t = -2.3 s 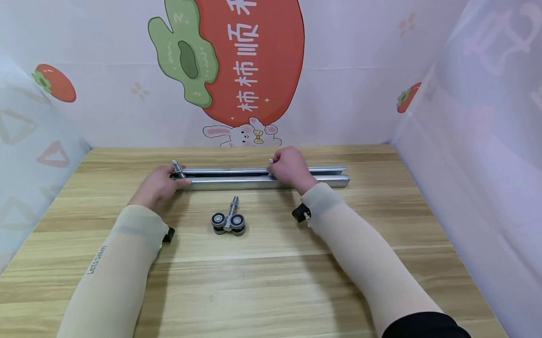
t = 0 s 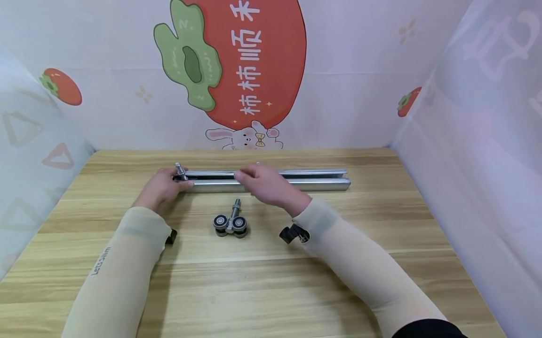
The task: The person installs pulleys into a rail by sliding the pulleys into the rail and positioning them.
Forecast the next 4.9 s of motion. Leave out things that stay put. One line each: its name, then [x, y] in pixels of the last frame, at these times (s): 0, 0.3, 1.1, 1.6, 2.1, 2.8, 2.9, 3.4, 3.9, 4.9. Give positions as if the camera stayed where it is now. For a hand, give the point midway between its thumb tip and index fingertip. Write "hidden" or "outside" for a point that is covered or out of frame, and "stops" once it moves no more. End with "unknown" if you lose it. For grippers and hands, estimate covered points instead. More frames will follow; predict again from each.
metal four-wheel pulley with bolt: [231, 222] [231, 222] [230, 222] [230, 225] [234, 221] [238, 223] [238, 223] [256, 221] [286, 219] [359, 214]
right hand: [231, 173] [233, 195] [230, 196] [224, 202] [220, 199] [232, 215] [231, 214] [250, 213] [281, 212] [361, 206]

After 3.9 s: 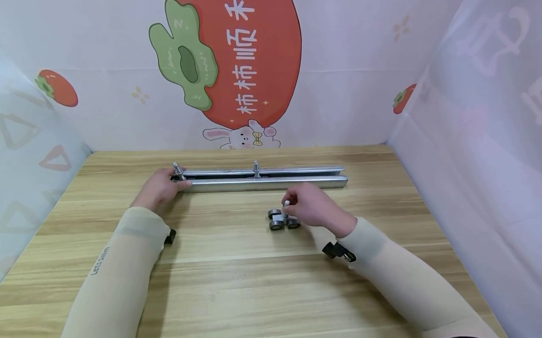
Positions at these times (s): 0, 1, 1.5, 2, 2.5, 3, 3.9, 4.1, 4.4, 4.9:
metal four-wheel pulley with bolt: [284, 217] [356, 211] [383, 205] [397, 194] [397, 183] [384, 180] [357, 176] [354, 175] [354, 175] [346, 172]
right hand: [279, 209] [358, 203] [387, 195] [401, 184] [403, 172] [387, 168] [359, 165] [357, 164] [355, 164] [343, 166]

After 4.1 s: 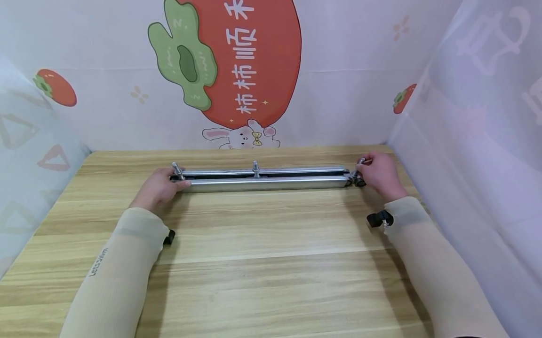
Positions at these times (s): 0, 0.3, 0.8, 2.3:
metal four-wheel pulley with bolt: [354, 176] [354, 175] [345, 173] [333, 170]
right hand: [356, 165] [355, 164] [343, 166] [330, 166]

